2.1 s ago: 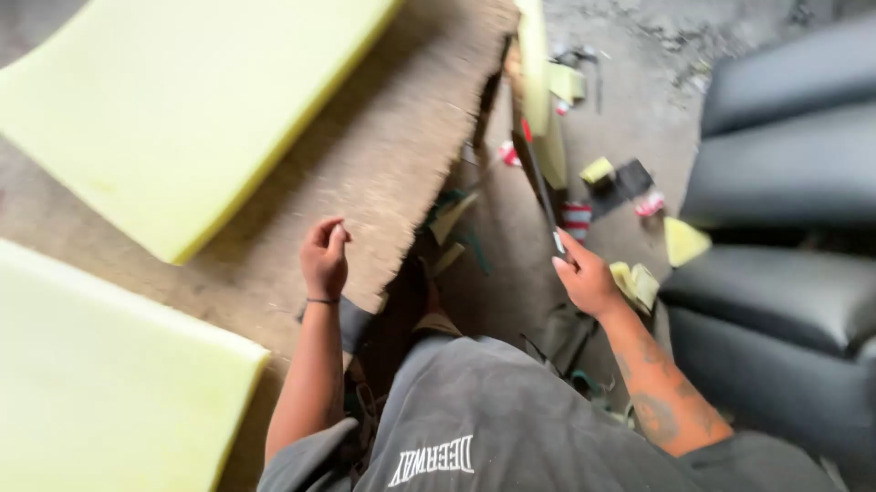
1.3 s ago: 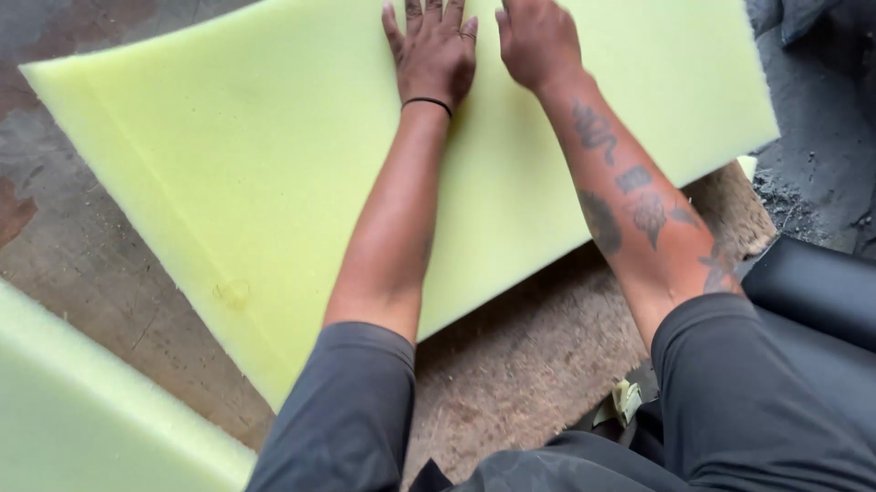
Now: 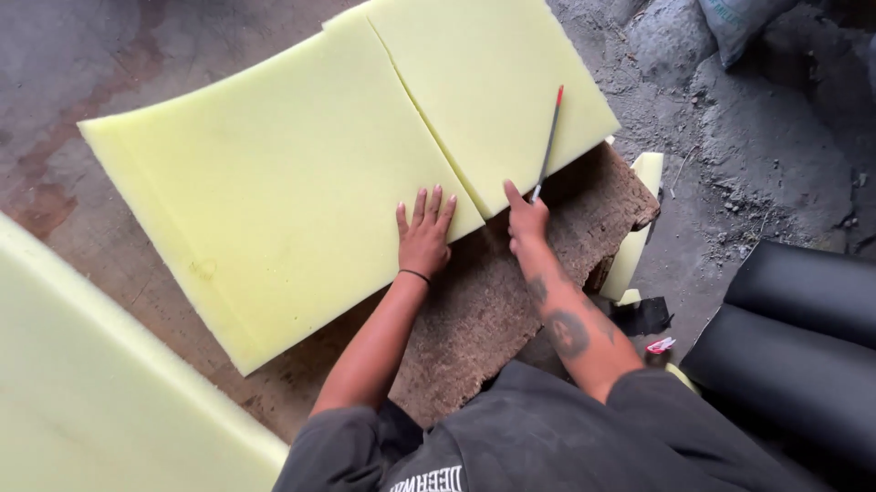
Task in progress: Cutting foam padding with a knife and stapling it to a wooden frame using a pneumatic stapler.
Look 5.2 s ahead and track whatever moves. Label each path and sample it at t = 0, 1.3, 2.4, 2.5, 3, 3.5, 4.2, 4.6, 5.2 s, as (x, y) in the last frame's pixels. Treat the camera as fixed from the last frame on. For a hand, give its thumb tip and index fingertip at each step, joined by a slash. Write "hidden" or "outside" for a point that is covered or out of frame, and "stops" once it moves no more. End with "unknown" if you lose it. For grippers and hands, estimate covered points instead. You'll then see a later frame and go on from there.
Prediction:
thin red-tipped knife blade: (549, 144) hidden hidden outside outside outside outside outside outside
large yellow foam sheet: (294, 191) (403, 243) outside outside outside outside outside outside outside
left hand: (437, 249)/(453, 200) (354, 312)/(310, 302) (673, 466)/(691, 425) outside outside outside outside outside outside

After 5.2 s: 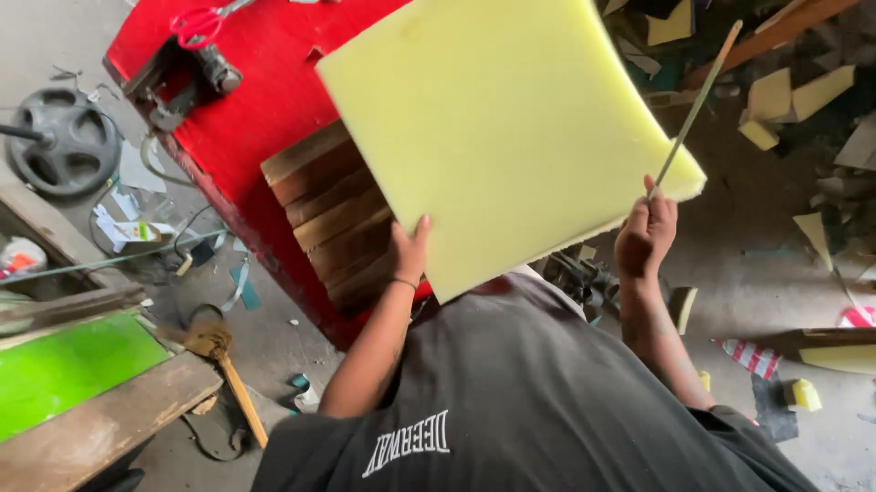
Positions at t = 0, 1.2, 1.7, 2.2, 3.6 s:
thin red-tipped knife blade: (695, 109) outside outside hidden hidden
large yellow foam sheet: (506, 137) (481, 119) (479, 117) (481, 123) (468, 136)
left hand: (429, 215)/(416, 222) (423, 62)/(416, 38) (422, 61)/(416, 34) (455, 46)/(448, 23) (458, 37)/(452, 17)
right hand: (643, 205)/(650, 179) (447, 32)/outside (478, 13)/outside (458, 22)/outside (589, 312)/(577, 280)

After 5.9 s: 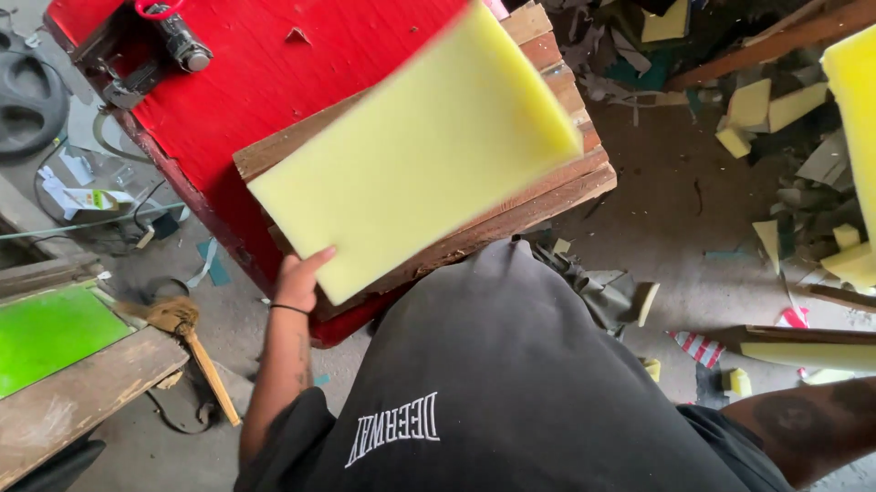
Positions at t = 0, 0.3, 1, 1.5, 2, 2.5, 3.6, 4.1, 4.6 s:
thin red-tipped knife blade: hidden hidden (678, 203) (656, 140) (629, 66) hidden (633, 99) (563, 212) (551, 214)
large yellow foam sheet: (418, 161) (410, 184) (375, 183) (374, 190) (382, 174) (373, 191) (382, 195) (398, 182) (379, 189)
smaller yellow foam panel: hidden hidden (578, 165) (568, 170) (552, 143) (548, 166) (554, 179) (554, 179) (556, 171)
left hand: (341, 252)/(328, 248) (318, 246)/(299, 243) (287, 255)/(281, 258) (274, 244)/(243, 237) (309, 170)/(251, 162) (284, 249)/(277, 253) (520, 226)/(505, 178) (512, 222)/(501, 185) (562, 241)/(543, 177)

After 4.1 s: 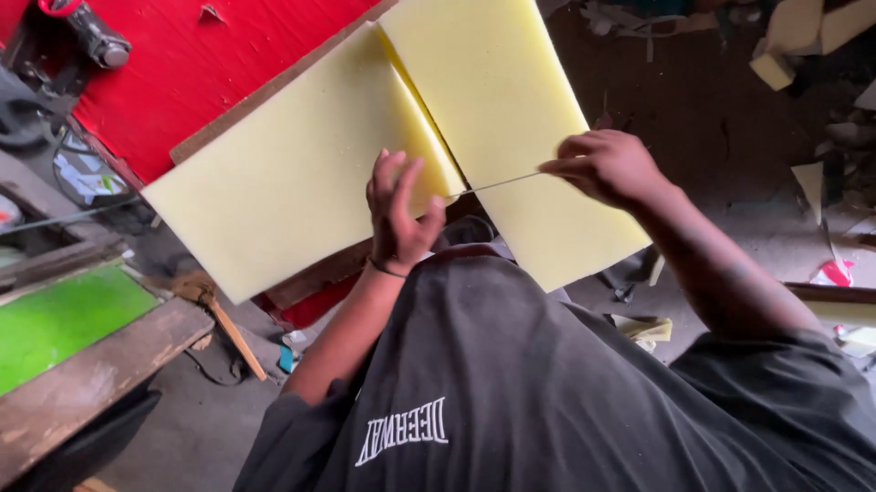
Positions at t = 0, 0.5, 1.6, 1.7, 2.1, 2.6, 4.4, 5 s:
thin red-tipped knife blade: (500, 183) (496, 182) (540, 113) (547, 124) (521, 144) (512, 157) outside outside
large yellow foam sheet: (301, 164) (288, 171) (286, 169) (283, 167) (287, 179) (285, 177) (262, 183) (383, 131)
smaller yellow foam panel: (509, 137) (508, 129) (508, 123) (520, 118) (513, 102) (508, 99) (499, 56) (490, 69)
small square yellow foam offcut: hidden hidden hidden hidden hidden hidden (837, 314) outside
left hand: (441, 198)/(423, 157) (512, 211)/(489, 139) (509, 195)/(468, 134) (494, 188)/(442, 133) (520, 188)/(478, 124) (519, 189)/(474, 123) (489, 175)/(480, 134) (475, 175)/(466, 142)
right hand: (557, 162)/(553, 169) (521, 169)/(517, 174) (599, 77)/(595, 77) (605, 85)/(600, 92) (566, 108)/(562, 120) (545, 129)/(542, 141) (839, 339)/(843, 312) (863, 437)/(858, 395)

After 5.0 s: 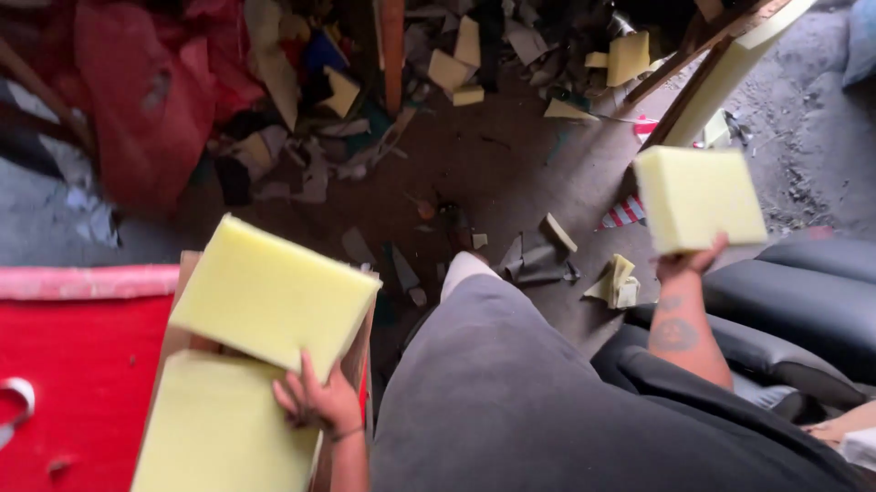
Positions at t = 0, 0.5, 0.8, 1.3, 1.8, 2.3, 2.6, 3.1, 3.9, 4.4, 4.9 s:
thin red-tipped knife blade: (574, 55) outside outside hidden hidden hidden hidden hidden (255, 188) (236, 261) (183, 256)
large yellow foam sheet: (226, 430) (226, 430) (226, 430) (226, 430) outside outside outside outside outside stops
smaller yellow foam panel: (274, 298) (294, 214) (324, 181) (343, 128) (327, 155) (276, 286) (277, 288) (286, 263) (273, 308) stops
small square yellow foam offcut: (699, 198) outside outside stops
left hand: (335, 359)/(303, 351) (359, 249)/(327, 239) (386, 235)/(361, 227) (381, 295)/(324, 309) (317, 431)/(295, 421) (319, 444)/(301, 421) (333, 440)/(305, 424) outside (203, 433)/(164, 450) (289, 296)/(235, 279) (283, 289)/(221, 269)
right hand: (724, 230)/(694, 209) outside outside (399, 113)/(383, 93) (368, 150)/(360, 139) (302, 270)/(291, 261) (309, 276)/(303, 269) (316, 246)/(308, 237) (315, 235)/(300, 226) (300, 284)/(274, 268) (262, 271)/(230, 260)

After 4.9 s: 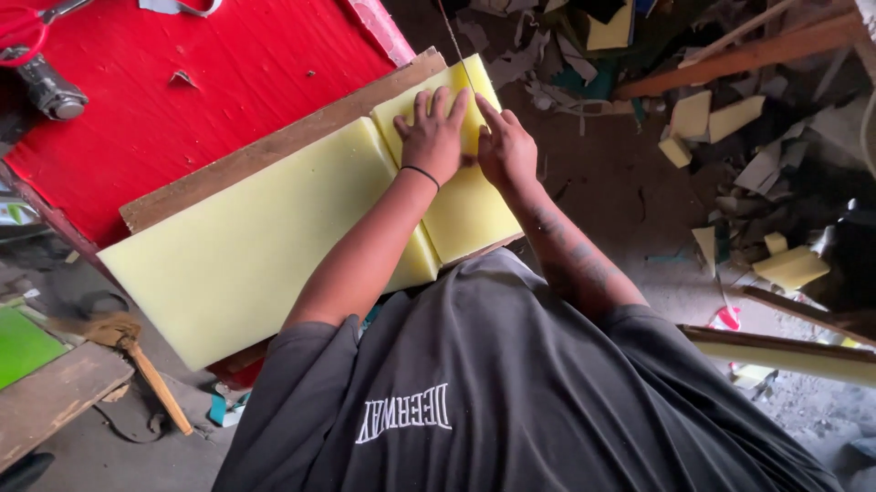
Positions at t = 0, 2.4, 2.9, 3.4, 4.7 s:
thin red-tipped knife blade: (457, 48) outside outside outside hidden
left hand: (475, 157)/(464, 91) (556, 202)/(558, 186) (556, 273)/(540, 258) (504, 380)/(485, 385) outside
right hand: (486, 130)/(480, 94) outside (871, 127)/(872, 123) (727, 131)/(727, 132) (187, 470)/(188, 474)

